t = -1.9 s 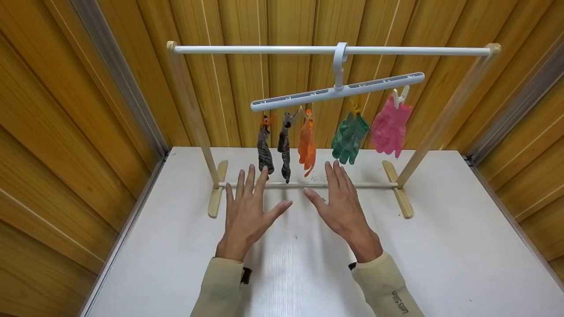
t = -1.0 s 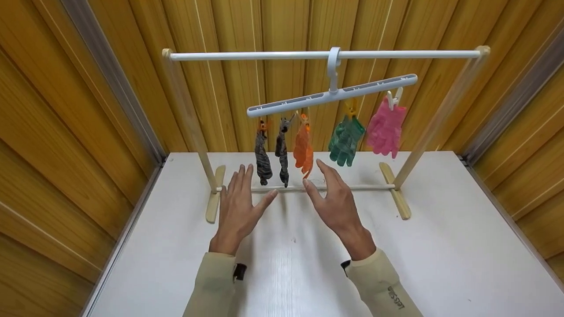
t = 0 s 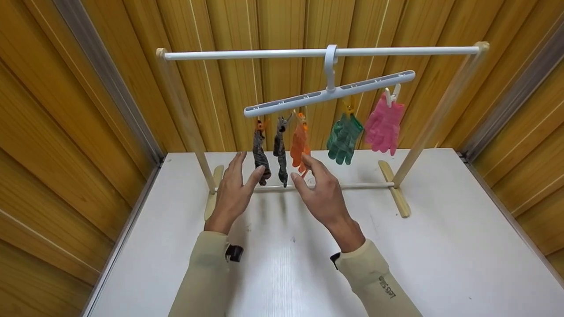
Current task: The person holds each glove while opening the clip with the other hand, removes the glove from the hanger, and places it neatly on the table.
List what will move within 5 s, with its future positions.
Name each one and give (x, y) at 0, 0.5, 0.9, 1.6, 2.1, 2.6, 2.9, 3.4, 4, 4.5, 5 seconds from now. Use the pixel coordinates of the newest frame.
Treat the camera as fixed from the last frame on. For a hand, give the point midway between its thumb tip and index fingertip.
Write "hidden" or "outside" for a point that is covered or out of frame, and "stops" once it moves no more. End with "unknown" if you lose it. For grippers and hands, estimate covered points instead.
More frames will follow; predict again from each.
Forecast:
left hand: (258, 162) (255, 158) (251, 155) (251, 149) (251, 147) (253, 144) (254, 144) (256, 141) (258, 137) stops
right hand: (302, 167) (299, 165) (294, 163) (288, 158) (282, 154) (278, 150) (276, 150) (274, 148) (272, 146) (272, 143) (271, 139)

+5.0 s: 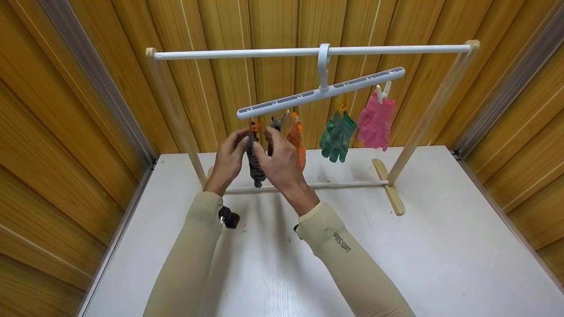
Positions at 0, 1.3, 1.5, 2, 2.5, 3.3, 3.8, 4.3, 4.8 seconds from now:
left hand: (254, 137) (254, 142) (255, 141) (255, 141) (256, 142) (252, 143) (249, 145) (245, 149) (244, 153)
right hand: (264, 139) (260, 134) (261, 134) (260, 132) (260, 132) (255, 135) (254, 134) (255, 133) (260, 132)

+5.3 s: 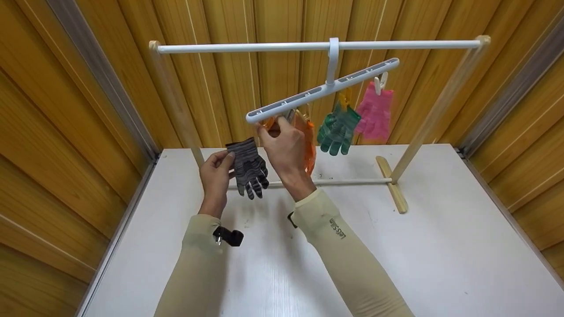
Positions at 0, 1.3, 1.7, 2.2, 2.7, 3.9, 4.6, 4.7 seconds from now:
gray striped glove: (248, 167) (239, 182) (236, 189) (234, 197) (239, 205) (243, 210) stops
left hand: (236, 155) (224, 178) (221, 186) (220, 198) (222, 206) (224, 214) stops

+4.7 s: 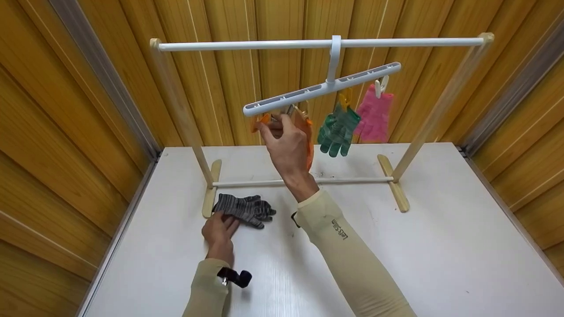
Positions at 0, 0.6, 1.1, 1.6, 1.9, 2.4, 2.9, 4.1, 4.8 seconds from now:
orange clip: (262, 121) (242, 106) stops
left hand: (225, 213) (224, 214) (217, 212) (220, 199) (219, 189) (228, 164) (232, 158) (238, 151) (250, 141)
right hand: (268, 125) (277, 121) (282, 120) (285, 119) (286, 119) (285, 119) (283, 119) (279, 109) (281, 109)

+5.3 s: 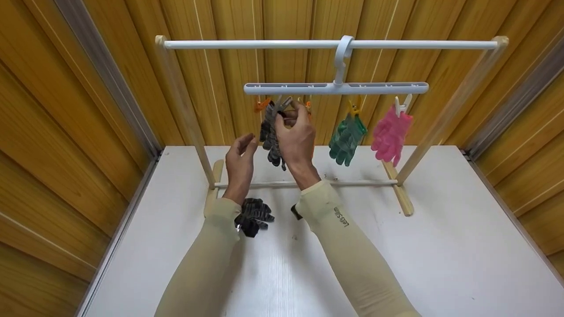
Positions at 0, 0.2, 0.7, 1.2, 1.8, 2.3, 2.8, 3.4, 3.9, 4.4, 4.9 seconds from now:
gray striped glove: (271, 137) (271, 137) (273, 143) (276, 146) (279, 147) (280, 151) (278, 154) (277, 158) (275, 164) (270, 169) (268, 177)
gray clip: (284, 105) (284, 105) (283, 107) (284, 106) (288, 109) stops
left hand: (258, 139) (260, 136) (268, 126) (272, 130) (277, 137) (277, 134) (277, 136) (275, 140) (270, 149) (263, 157) (259, 171)

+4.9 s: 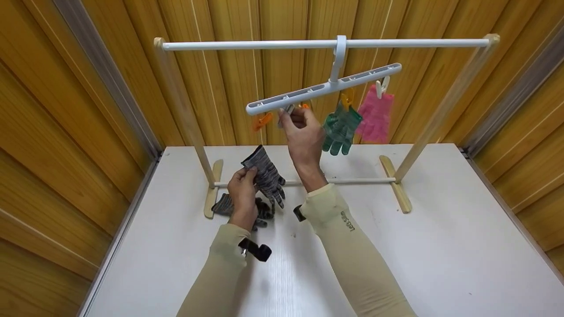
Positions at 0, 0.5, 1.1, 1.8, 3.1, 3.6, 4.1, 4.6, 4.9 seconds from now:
gray striped glove: (266, 175) (270, 188) (280, 199) (287, 205) (291, 209) stops
left hand: (258, 170) (263, 186) (271, 203) (283, 211) (278, 206) (280, 180) (279, 153) (275, 141) (279, 133)

